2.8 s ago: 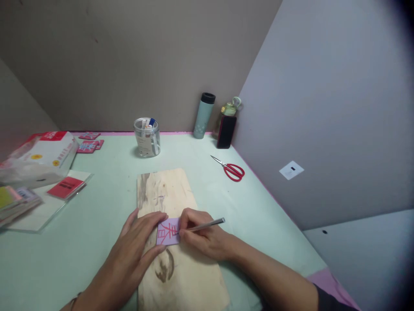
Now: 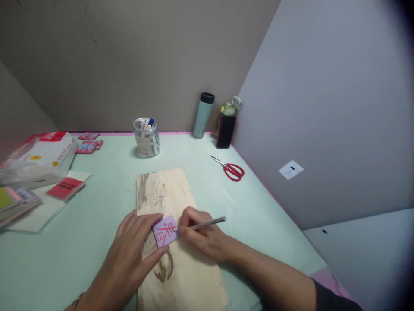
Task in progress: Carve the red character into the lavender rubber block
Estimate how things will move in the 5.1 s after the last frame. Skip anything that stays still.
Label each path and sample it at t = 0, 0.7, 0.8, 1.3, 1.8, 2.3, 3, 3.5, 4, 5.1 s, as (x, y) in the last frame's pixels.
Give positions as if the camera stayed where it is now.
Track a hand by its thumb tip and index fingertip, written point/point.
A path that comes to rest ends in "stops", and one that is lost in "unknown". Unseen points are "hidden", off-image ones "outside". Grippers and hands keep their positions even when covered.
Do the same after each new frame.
lavender rubber block with red character: (166, 232) (165, 232) (164, 234) (166, 241) (166, 241) (166, 240) (166, 240) (168, 242) (170, 242) (166, 241)
silver carving knife: (201, 225) (201, 226) (201, 226) (202, 229) (202, 232) (203, 235) (203, 232) (202, 231) stops
left hand: (165, 243)/(163, 219) (165, 243)/(162, 220) (167, 245)/(162, 217) (164, 248)/(165, 220) (167, 250)/(166, 221) (165, 249)/(167, 226) (167, 249)/(168, 227) (167, 234)/(175, 227) (169, 231)/(175, 233) (165, 250)/(162, 230)
right hand: (180, 229)/(190, 232) (180, 231)/(190, 233) (180, 231)/(191, 233) (180, 231)/(190, 233) (180, 233)/(189, 235) (179, 238)/(187, 240) (181, 233)/(189, 235) stops

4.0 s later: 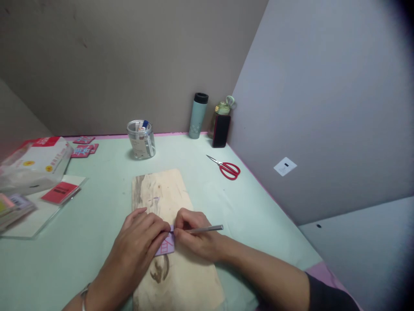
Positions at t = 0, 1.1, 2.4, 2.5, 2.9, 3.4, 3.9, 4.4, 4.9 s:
left hand: (164, 232)/(170, 233) (161, 251)/(158, 231) (164, 251)/(158, 234) (165, 252)/(158, 235) (163, 253)/(162, 221) (159, 249)/(160, 215) stops

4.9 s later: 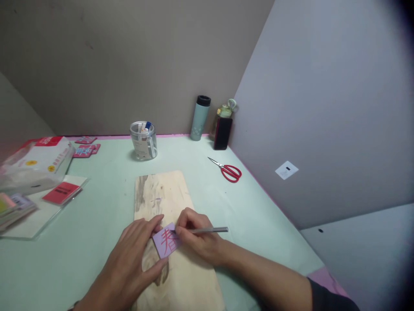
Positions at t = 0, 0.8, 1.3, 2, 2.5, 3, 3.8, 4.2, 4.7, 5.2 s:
lavender rubber block with red character: (166, 241) (163, 244) (163, 245) (163, 245) (164, 242) (165, 240) (160, 236) (159, 235) (158, 238) (158, 239)
silver carving knife: (199, 230) (200, 231) (200, 233) (201, 234) (200, 240) (205, 238) (195, 221) (196, 221) (196, 229) (195, 230)
left hand: (161, 250)/(162, 219) (161, 252)/(161, 221) (164, 253)/(163, 221) (164, 254)/(163, 221) (165, 251)/(162, 220) (161, 248)/(161, 218) (155, 244)/(157, 214) (158, 244)/(158, 215) (155, 248)/(161, 218) (154, 246)/(158, 219)
right hand: (178, 231)/(185, 233) (180, 234)/(187, 234) (180, 235)/(188, 236) (181, 238)/(188, 238) (181, 236)/(189, 239) (182, 224)/(188, 231) (173, 228)/(180, 227) (175, 227)/(183, 230) (177, 230)/(184, 233) (176, 230)/(183, 235)

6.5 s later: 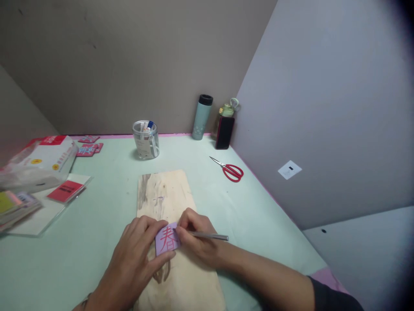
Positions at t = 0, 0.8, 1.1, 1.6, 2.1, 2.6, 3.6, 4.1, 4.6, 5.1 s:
silver carving knife: (201, 234) (202, 233) (200, 243) (194, 261) (201, 218) (197, 218) (198, 225) (198, 226) (198, 234) (198, 233)
left hand: (171, 247)/(169, 227) (169, 249)/(167, 226) (170, 249)/(168, 227) (171, 248)/(168, 227) (156, 244)/(163, 218) (160, 244)/(163, 214) (156, 246)/(163, 218) stops
right hand: (179, 230)/(186, 233) (181, 229)/(188, 233) (178, 234)/(187, 239) (175, 235)/(178, 248) (176, 223)/(187, 225) (172, 227)/(183, 226) (177, 236)/(187, 234) (177, 236)/(187, 236) (177, 239)/(187, 241) (179, 240)/(188, 241)

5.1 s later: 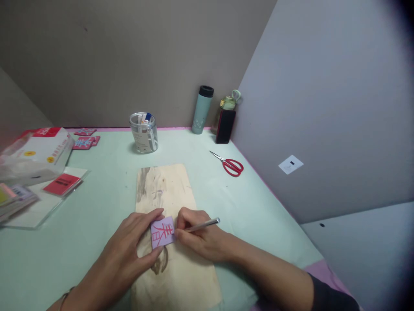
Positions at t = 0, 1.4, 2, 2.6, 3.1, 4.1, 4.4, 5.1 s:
silver carving knife: (197, 226) (200, 231) (201, 231) (199, 264) (199, 264) (201, 234) (201, 228) (203, 228)
left hand: (156, 239)/(162, 211) (166, 244)/(164, 217) (166, 244)/(163, 217) (164, 242)/(164, 216) stops
right hand: (178, 233)/(186, 234) (176, 235)/(186, 235) (179, 230)/(188, 232) (172, 243)/(178, 254) (174, 238)/(177, 249) (177, 234)/(186, 235) (175, 231)/(185, 231) (180, 227)/(191, 230)

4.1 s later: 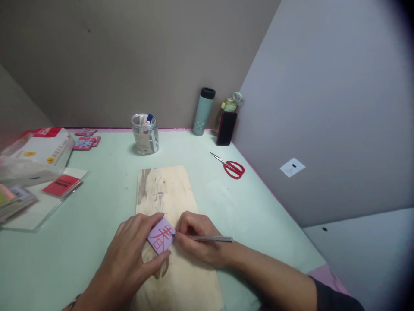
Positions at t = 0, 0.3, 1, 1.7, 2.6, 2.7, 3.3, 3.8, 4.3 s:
left hand: (164, 245)/(163, 218) (164, 245)/(162, 217) (165, 245)/(163, 217) (165, 245)/(164, 218) (165, 251)/(160, 228) (168, 252)/(159, 232) (168, 251)/(159, 236) stops

